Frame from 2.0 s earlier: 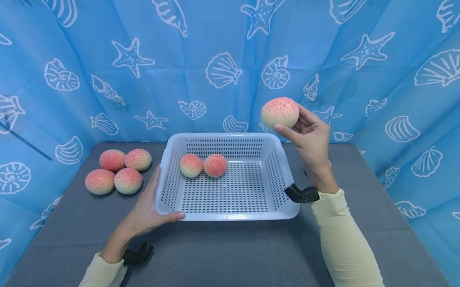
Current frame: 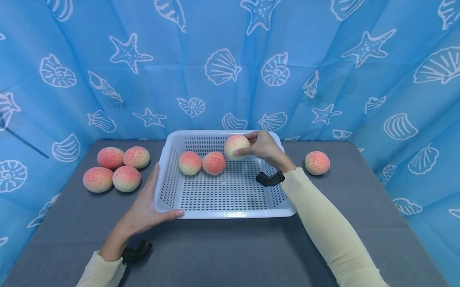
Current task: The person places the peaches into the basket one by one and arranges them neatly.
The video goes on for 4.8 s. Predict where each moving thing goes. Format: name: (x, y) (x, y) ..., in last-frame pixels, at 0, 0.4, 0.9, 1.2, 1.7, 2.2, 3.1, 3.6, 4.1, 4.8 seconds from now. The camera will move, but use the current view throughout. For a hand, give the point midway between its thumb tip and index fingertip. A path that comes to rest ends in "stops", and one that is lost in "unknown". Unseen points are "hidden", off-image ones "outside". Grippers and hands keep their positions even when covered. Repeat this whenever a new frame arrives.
pink and yellow peach: (237, 147) (224, 144) (186, 174) (183, 191) (187, 194) stops
right hand: (241, 146) (229, 143) (192, 172) (188, 187) (190, 192) (188, 196) (191, 187) (203, 159) (237, 141) (286, 153)

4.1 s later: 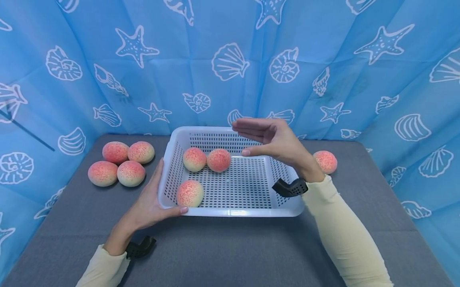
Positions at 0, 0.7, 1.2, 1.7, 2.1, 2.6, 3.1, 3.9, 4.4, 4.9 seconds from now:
pink and yellow peach: (325, 163) (325, 163) (325, 163) (325, 163) (325, 163) (324, 163) (324, 163) (334, 152) (344, 142) (317, 144)
right hand: (244, 139) (294, 152) (322, 147) (352, 146) (345, 154) (338, 161) (333, 162) (341, 152) (350, 143) (323, 145)

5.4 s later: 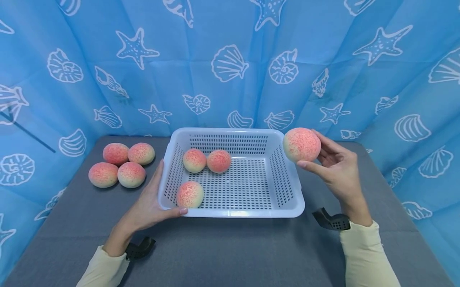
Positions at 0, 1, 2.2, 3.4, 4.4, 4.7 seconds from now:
pink and yellow peach: (302, 145) (228, 129) (219, 191) (216, 197) stops
right hand: (310, 147) (235, 130) (223, 190) (221, 197) (258, 164) (287, 167)

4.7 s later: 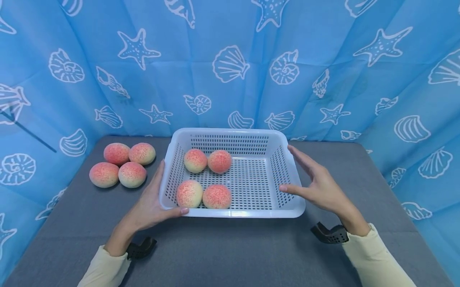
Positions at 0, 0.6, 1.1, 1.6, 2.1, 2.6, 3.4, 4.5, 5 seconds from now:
pink and yellow peach: (104, 175) (104, 175) (104, 175) (104, 175) (104, 175) (104, 175) (104, 174) (102, 173) (98, 165)
left hand: (182, 181) (183, 181) (182, 181) (179, 180) (144, 163) (100, 166) (105, 174) (102, 171) (100, 162)
right hand: (287, 167) (292, 188) (290, 187) unknown

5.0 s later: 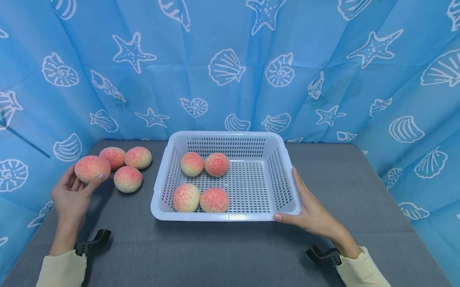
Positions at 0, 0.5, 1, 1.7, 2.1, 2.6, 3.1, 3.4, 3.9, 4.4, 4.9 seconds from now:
pink and yellow peach: (93, 170) (106, 161) (129, 151) (171, 138) (195, 134) (227, 140) (246, 141) (251, 145) (251, 153) (248, 164) (246, 166)
left hand: (95, 166) (108, 159) (131, 149) (174, 137) (198, 132) (231, 137) (251, 139) (258, 142) (257, 154) (253, 162) (253, 163)

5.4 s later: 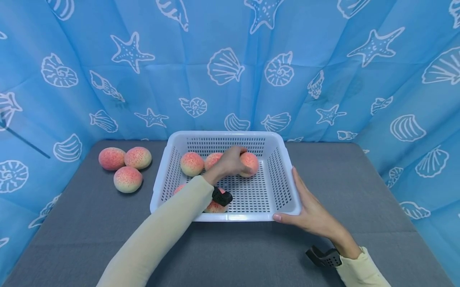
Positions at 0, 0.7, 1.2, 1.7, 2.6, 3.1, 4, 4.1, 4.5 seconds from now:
left hand: (255, 160) (260, 163) (263, 163) (256, 150) (193, 150) (155, 146) (128, 173) (129, 175) (125, 174)

